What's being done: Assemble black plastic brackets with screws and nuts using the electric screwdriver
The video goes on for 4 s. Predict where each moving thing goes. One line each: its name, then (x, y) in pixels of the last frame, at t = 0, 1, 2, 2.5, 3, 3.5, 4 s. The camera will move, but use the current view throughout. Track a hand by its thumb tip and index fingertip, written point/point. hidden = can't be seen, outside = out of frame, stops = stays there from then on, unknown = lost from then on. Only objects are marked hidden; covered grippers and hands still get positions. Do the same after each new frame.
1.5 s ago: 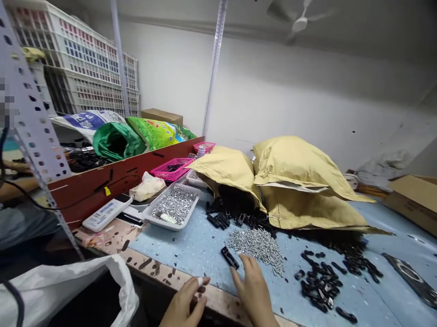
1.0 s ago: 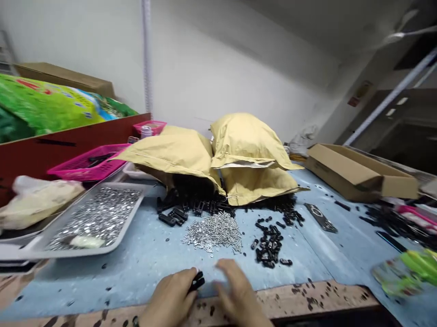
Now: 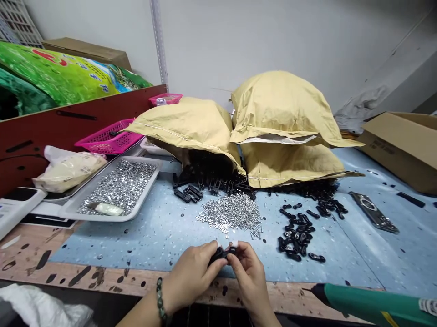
black plastic bracket arm: (217, 255) (213, 239) (209, 229) stops
black plastic bracket arm: hidden hidden (241, 187) (221, 192) (216, 202) (228, 219) (228, 219)
small black plastic link: (231, 251) (219, 237) (223, 231) stops
small black plastic link: hidden hidden hidden (233, 182) (226, 201) (235, 220) (237, 220)
left hand: (225, 258)/(219, 264) (215, 243)/(220, 247) (230, 209)/(232, 206) (222, 221)/(219, 221) (224, 225)/(221, 227) (224, 236)/(227, 237) (227, 234)/(228, 238)
right hand: (230, 254)/(229, 249) (226, 257)/(219, 256) (287, 212)/(279, 204) (229, 220)/(221, 222) (236, 230)/(234, 224) (237, 243)/(233, 238) (239, 246)/(235, 242)

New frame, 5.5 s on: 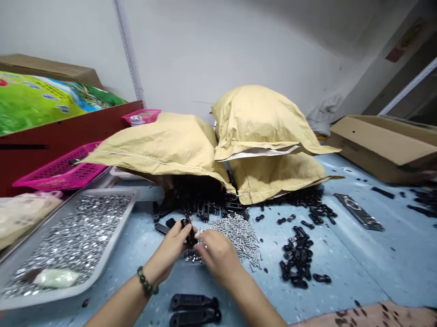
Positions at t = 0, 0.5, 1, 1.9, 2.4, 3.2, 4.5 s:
black plastic bracket arm: (187, 232) (209, 246) (201, 263) (197, 300) (199, 313) stops
black plastic bracket arm: hidden (179, 227) (179, 227) (179, 227) (198, 240) (211, 252) (204, 268)
small black plastic link: (195, 240) (221, 241) (214, 258) (213, 311) (212, 315) stops
small black plastic link: hidden hidden hidden hidden hidden (223, 245) (219, 268)
left hand: (191, 223)/(194, 221) (217, 248)/(215, 246) (211, 261)/(207, 265) (198, 295)/(206, 297) (204, 245)/(200, 247) (220, 257)/(215, 255) (211, 271)/(214, 272)
right hand: (214, 232)/(208, 228) (228, 239)/(224, 231) (228, 270)/(225, 271) (202, 246)/(198, 236) (255, 216)/(250, 207) (221, 245)/(225, 242) (237, 284)/(232, 275)

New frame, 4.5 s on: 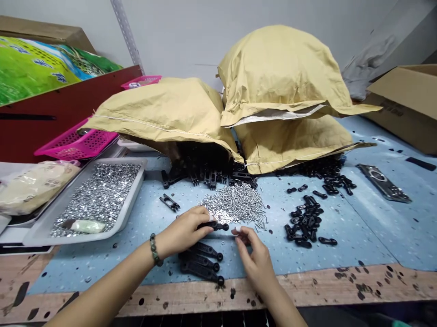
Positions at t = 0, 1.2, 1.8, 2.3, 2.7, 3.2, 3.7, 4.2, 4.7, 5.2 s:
black plastic bracket arm: (208, 224) (205, 249) stops
black plastic bracket arm: (169, 203) (187, 202) (215, 209) (198, 209) (217, 231) (208, 243) (206, 239) stops
small black plastic link: (223, 226) (221, 254) (221, 254) (221, 254) (221, 254) (221, 254) (221, 254) (221, 254) hidden hidden
small black plastic link: hidden hidden (227, 206) (211, 206) (229, 236) (222, 248) stops
left hand: (215, 229)/(218, 230) (194, 195)/(194, 194) (223, 215)/(221, 216) (210, 212)/(206, 218) (218, 231)/(219, 235) (215, 231)/(217, 232) (242, 192)/(243, 194) (205, 216)/(210, 220) (211, 248)/(211, 254) (217, 234)/(223, 228)
right hand: (239, 240)/(235, 233) (274, 188)/(266, 182) (229, 212)/(229, 201) (232, 227)/(231, 219) (234, 241)/(230, 234) (247, 223)/(246, 214) (248, 198)/(245, 195) (236, 218)/(234, 220) (220, 243)/(216, 250) (249, 200)/(246, 201)

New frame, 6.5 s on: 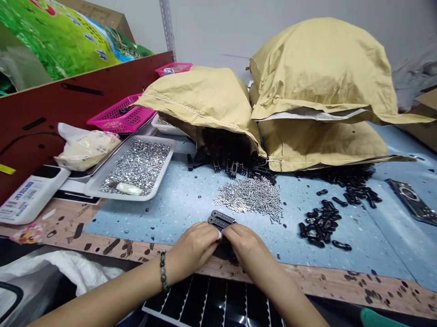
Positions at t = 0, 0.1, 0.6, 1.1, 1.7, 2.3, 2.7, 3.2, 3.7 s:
green electric screwdriver: (386, 321) (386, 321) (386, 321) (386, 321) (386, 321) (386, 321) (386, 321) (350, 222) (298, 201)
left hand: (218, 238)/(217, 247) (220, 239)/(218, 248) (218, 242)/(219, 249) (224, 246)/(227, 214) (226, 249)/(228, 211) (227, 249)/(227, 214) (227, 252)/(227, 209) (227, 248)/(228, 211) unknown
right hand: (231, 239)/(223, 243) (228, 237)/(223, 242) (234, 230)/(229, 228) (266, 193)/(262, 194) (264, 201)/(265, 204) (235, 248)/(237, 246) unknown

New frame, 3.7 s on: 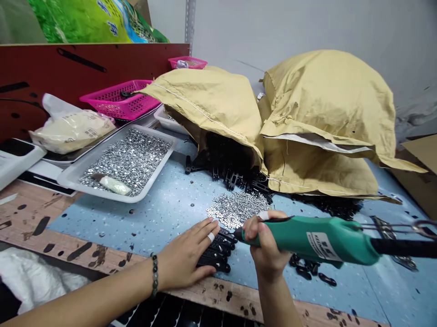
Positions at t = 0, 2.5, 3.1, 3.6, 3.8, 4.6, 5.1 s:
green electric screwdriver: (307, 239) (320, 296) (348, 311) (365, 321) stops
black adhesive strip: hidden hidden hidden hidden hidden outside (199, 311)
right hand: (261, 222)/(265, 218) (251, 287)/(248, 275) unknown

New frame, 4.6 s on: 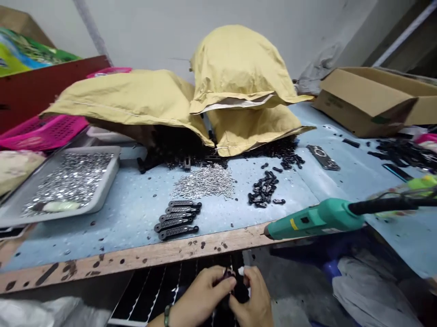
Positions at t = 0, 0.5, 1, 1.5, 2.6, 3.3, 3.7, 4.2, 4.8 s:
black adhesive strip: (231, 275) (160, 261) (169, 234) stops
left hand: (233, 272)/(235, 289) (158, 259)/(174, 248) (148, 261)/(162, 240) (144, 255)/(160, 237) (146, 256)/(161, 235) (149, 253)/(164, 232) (151, 251)/(164, 231) (145, 251)/(159, 232) (144, 253)/(156, 233)
right hand: (234, 285)/(239, 269) (175, 260)/(171, 265) (175, 228)/(182, 239) (175, 227)/(182, 239) (176, 226)/(182, 237) (175, 227)/(181, 237) (175, 226)/(182, 237) (164, 235)/(171, 227) (172, 220)/(175, 226)

